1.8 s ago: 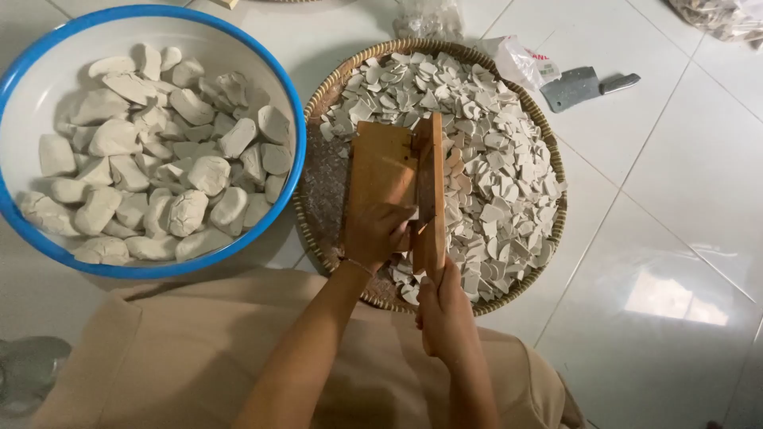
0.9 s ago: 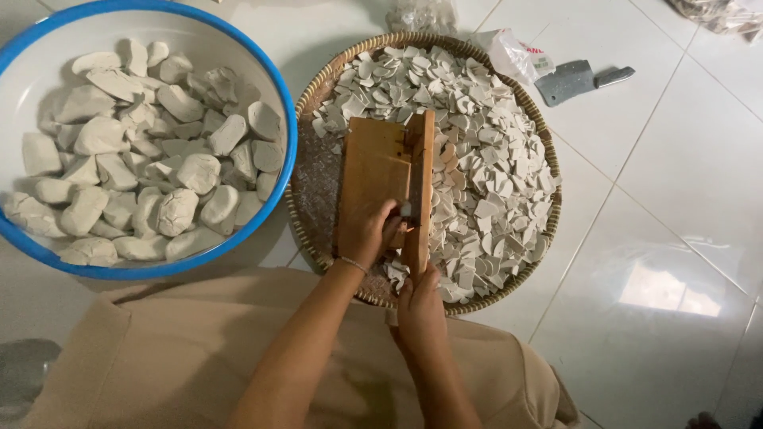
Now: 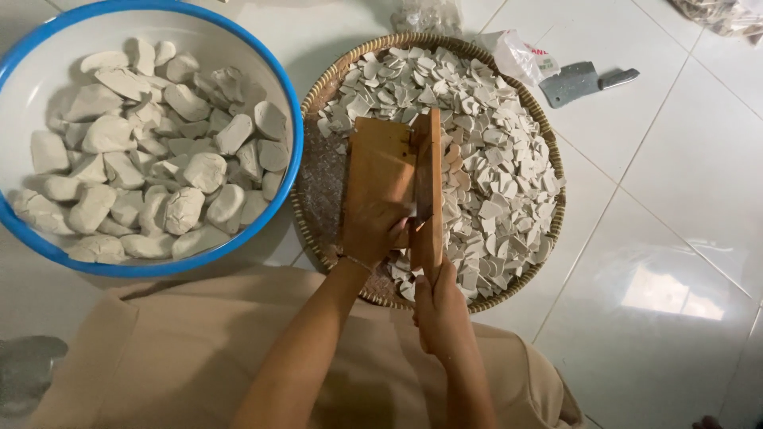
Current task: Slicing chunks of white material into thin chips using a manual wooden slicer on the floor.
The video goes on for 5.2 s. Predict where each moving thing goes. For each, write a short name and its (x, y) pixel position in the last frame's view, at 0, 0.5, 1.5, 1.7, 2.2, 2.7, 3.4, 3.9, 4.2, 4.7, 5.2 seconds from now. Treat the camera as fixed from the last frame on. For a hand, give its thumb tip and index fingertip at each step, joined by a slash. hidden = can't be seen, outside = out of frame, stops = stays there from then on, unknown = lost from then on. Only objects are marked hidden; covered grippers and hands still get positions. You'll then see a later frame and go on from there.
left hand: (405, 212)/(412, 211) (412, 215)/(411, 207) (409, 215)/(413, 208) (406, 214)/(411, 211) (409, 217)/(412, 208) (402, 222)/(390, 227) (407, 215)/(412, 211) stops
right hand: (424, 279)/(427, 272) (420, 280)/(426, 272) (418, 281)/(427, 276) (424, 278)/(428, 282) (419, 281)/(425, 273) (408, 283)/(420, 275) (422, 279)/(427, 277) (419, 284)/(425, 276) (411, 285)/(426, 270) (414, 286)/(428, 269) (423, 280)/(435, 264)

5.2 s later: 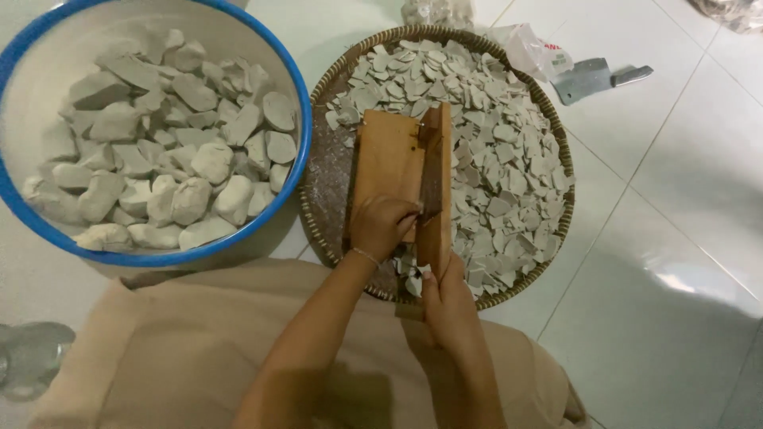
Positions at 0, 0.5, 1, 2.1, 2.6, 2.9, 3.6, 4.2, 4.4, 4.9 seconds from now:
left hand: (412, 215)/(418, 210) (415, 215)/(418, 208) (414, 213)/(415, 197) (413, 213)/(412, 194) (447, 194)/(457, 161) (363, 264)/(371, 236) (428, 335)/(424, 293) (428, 326)/(430, 303) (423, 323)/(425, 293) (416, 328)/(421, 299)
right hand: (431, 273)/(443, 257) (422, 276)/(439, 260) (415, 279)/(432, 262) (418, 277)/(432, 261) (416, 281)/(433, 264) (419, 286)/(435, 263) (450, 221)/(450, 220) (441, 206)/(453, 200) (441, 203)/(455, 200) (445, 227)/(451, 207)

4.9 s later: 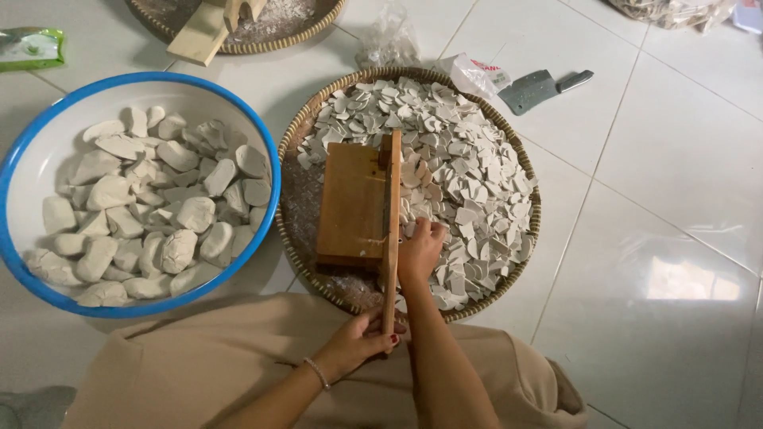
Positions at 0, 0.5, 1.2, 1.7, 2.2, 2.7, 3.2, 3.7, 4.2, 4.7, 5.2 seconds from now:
handful of white chips: (424, 228) (425, 221) (468, 212) (423, 223) (427, 238) (424, 248) (441, 235) (447, 231) (477, 161) (432, 149) (432, 149)
left hand: (395, 341)/(399, 314) (400, 339)/(402, 308) (400, 337)/(405, 312) (398, 337)/(404, 306) (398, 341)/(404, 314) (398, 335)/(403, 311) (399, 341)/(399, 307) (403, 352)/(413, 318) (387, 325)/(386, 291) (198, 289)/(208, 269) (128, 199)/(100, 178)
right hand: (414, 243)/(417, 223) (409, 231)/(416, 219) (452, 218)/(478, 193) (397, 243)/(407, 248) (387, 283)/(398, 248) (392, 284)/(394, 238) (417, 261)/(414, 242) (433, 256)/(428, 231) (454, 172)/(483, 147) (479, 272)/(471, 266) (473, 253)/(466, 248)

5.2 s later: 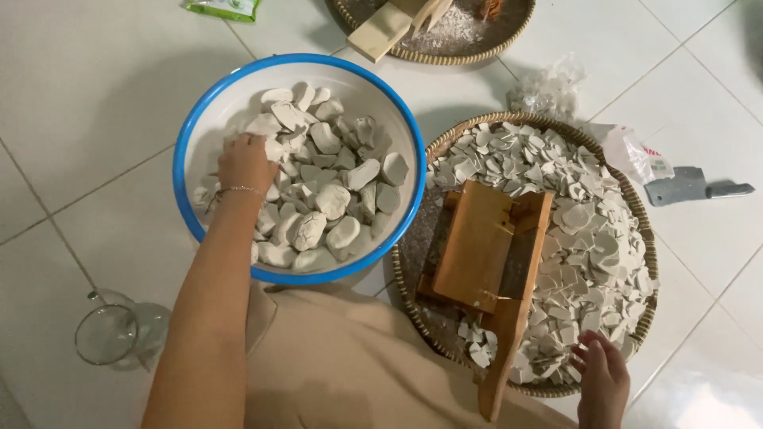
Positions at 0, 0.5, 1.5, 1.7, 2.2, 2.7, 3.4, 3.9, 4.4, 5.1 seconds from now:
wooden lever slicer: (486, 255) (486, 255) (493, 265) (493, 268) (499, 273) (492, 266) (491, 266) (497, 269) (488, 260) (499, 270)
large white chunk: (265, 151) (368, 192) (493, 270) (497, 273) (498, 279) stops
left hand: (276, 163)/(261, 136) (377, 203)/(370, 187) (475, 277)/(486, 259) (494, 280)/(496, 262) (493, 289)/(505, 271) (485, 283)/(499, 267) (481, 285)/(503, 266) (486, 291)/(500, 269) (484, 289)/(500, 271) (488, 291)/(503, 275)
right hand: (596, 344)/(584, 334) (588, 352)/(579, 340) (512, 367)/(510, 348) (518, 376)/(525, 350) (536, 378)/(540, 344) (515, 367)/(526, 341) (514, 367)/(527, 341) (524, 368)/(537, 339) (500, 364)/(517, 341) (533, 365)/(543, 337)

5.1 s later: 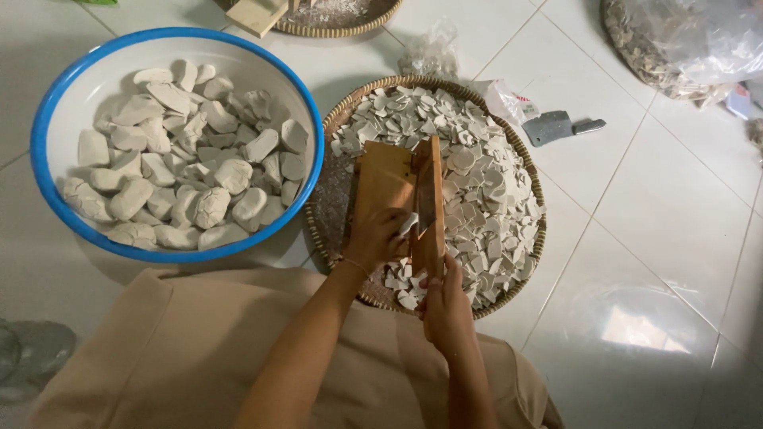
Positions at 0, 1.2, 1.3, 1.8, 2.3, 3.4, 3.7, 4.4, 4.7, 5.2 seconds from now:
right hand: (436, 278)/(444, 256) (433, 282)/(437, 265) (435, 278)/(440, 259) (426, 284)/(437, 262) (416, 290)/(424, 273) (425, 284)/(428, 274) (416, 288)/(418, 278) (425, 279)/(435, 265) (421, 278)/(435, 264) (410, 288)/(425, 274)

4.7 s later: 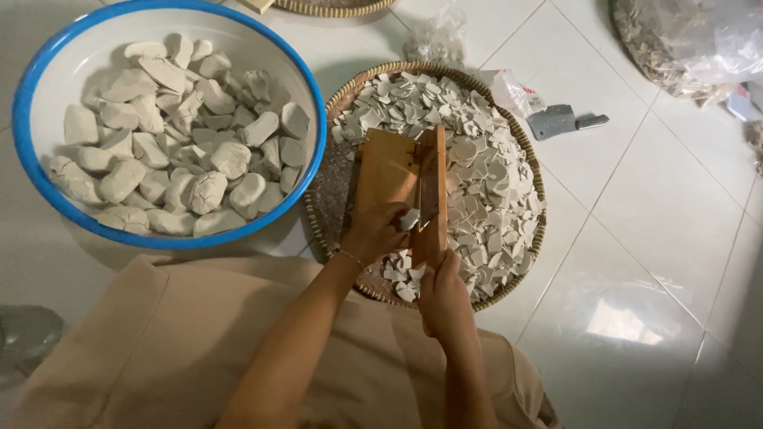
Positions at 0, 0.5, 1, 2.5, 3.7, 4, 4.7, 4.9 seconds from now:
large white chunk: (409, 219) (408, 220) (409, 200) (412, 191) stops
left hand: (407, 232)/(412, 201) (409, 232)/(409, 206) (404, 215)/(405, 189) (406, 203)/(412, 183) (411, 208)/(416, 189) (416, 204)/(414, 199) (408, 202)/(417, 190) (412, 206)/(419, 193)
right hand: (426, 271)/(440, 257) (413, 280)/(429, 267) (412, 276)/(428, 264) (427, 277)/(441, 261) (440, 267)/(446, 256) (431, 274)/(442, 261) (439, 271)/(440, 275) (453, 265)/(453, 267)

